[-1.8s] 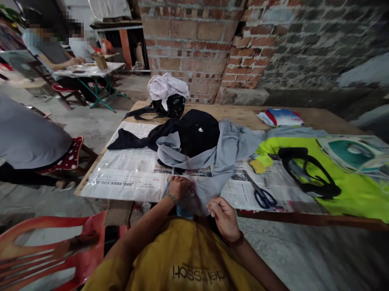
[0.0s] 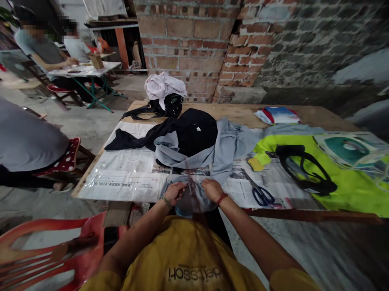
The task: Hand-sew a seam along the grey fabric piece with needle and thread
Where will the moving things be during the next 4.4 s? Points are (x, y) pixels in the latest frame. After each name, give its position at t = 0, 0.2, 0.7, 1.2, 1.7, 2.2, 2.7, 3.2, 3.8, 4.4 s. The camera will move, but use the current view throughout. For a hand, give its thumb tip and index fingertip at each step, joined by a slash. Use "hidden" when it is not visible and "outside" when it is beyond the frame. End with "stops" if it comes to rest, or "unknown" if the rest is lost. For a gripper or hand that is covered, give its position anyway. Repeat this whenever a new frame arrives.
blue-handled scissors: (259, 192) (259, 192) (256, 190) (254, 189) (210, 215) (204, 209) (196, 204) (239, 194) (253, 187) (253, 187)
left hand: (186, 181)/(185, 187) (187, 181)/(185, 186) (188, 181)/(185, 186) (188, 181)/(185, 186) (186, 184)/(181, 187) (184, 183)/(180, 187) (183, 186)/(178, 189) (180, 179)/(175, 182) (186, 181)/(187, 181) unknown
right hand: (205, 187)/(201, 190) (208, 189)/(202, 183) (265, 196)/(262, 193) (248, 189)/(247, 187) (204, 216)/(202, 214) (199, 210)/(198, 215) (184, 203)/(190, 204) (230, 193)/(232, 190) (225, 177)/(220, 176) (208, 174)/(205, 176)

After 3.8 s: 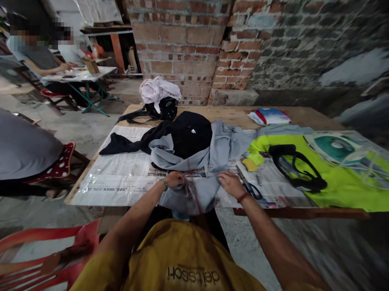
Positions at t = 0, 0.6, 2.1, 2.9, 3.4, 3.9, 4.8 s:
right hand: (220, 179)/(216, 178) (205, 176)/(202, 178) (169, 200)/(173, 196) (180, 198)/(179, 202) (181, 198)/(180, 203) (187, 193)/(185, 198) (181, 202)/(180, 207)

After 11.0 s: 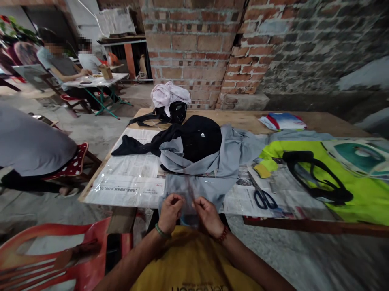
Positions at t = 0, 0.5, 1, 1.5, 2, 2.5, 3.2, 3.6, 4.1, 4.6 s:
left hand: (187, 196)/(179, 202) (184, 196)/(176, 197) (187, 214)/(182, 214) (191, 221)/(190, 222) (190, 222)/(191, 226) (197, 217)/(188, 223) (195, 220)/(185, 225) (193, 218)/(184, 222) (187, 215)/(179, 217) (156, 211)/(148, 217)
right hand: (188, 201)/(194, 209) (195, 201)/(200, 207) (193, 208)/(199, 215) (193, 209)/(200, 216) (195, 209)/(199, 215) (193, 208)/(198, 213) (194, 209)/(201, 215) (195, 209)/(200, 215) (193, 211)/(199, 217) (210, 193)/(208, 193)

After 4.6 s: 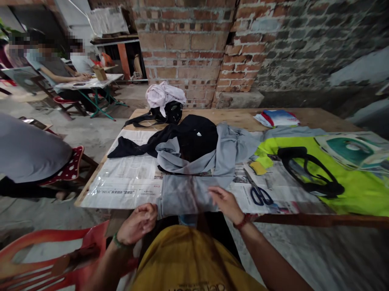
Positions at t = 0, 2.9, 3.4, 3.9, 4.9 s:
left hand: (152, 212)/(145, 219) (127, 207)/(123, 210) (139, 201)/(130, 210) (148, 201)/(143, 204) (184, 211)/(179, 214)

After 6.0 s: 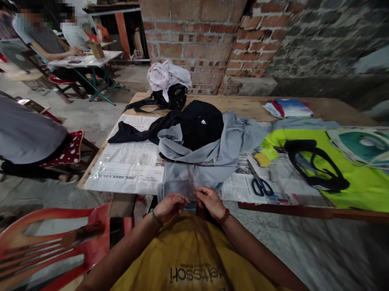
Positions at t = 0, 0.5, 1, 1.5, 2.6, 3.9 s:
left hand: (187, 200)/(187, 202) (188, 200)/(187, 203) (190, 203)/(187, 203) (190, 205)/(184, 205) (183, 190)/(178, 194) (183, 201)/(180, 206)
right hand: (190, 191)/(193, 195) (189, 192)/(193, 196) (189, 191)/(192, 196) (187, 195)/(192, 200) (182, 202)/(188, 208) (186, 200)/(190, 205)

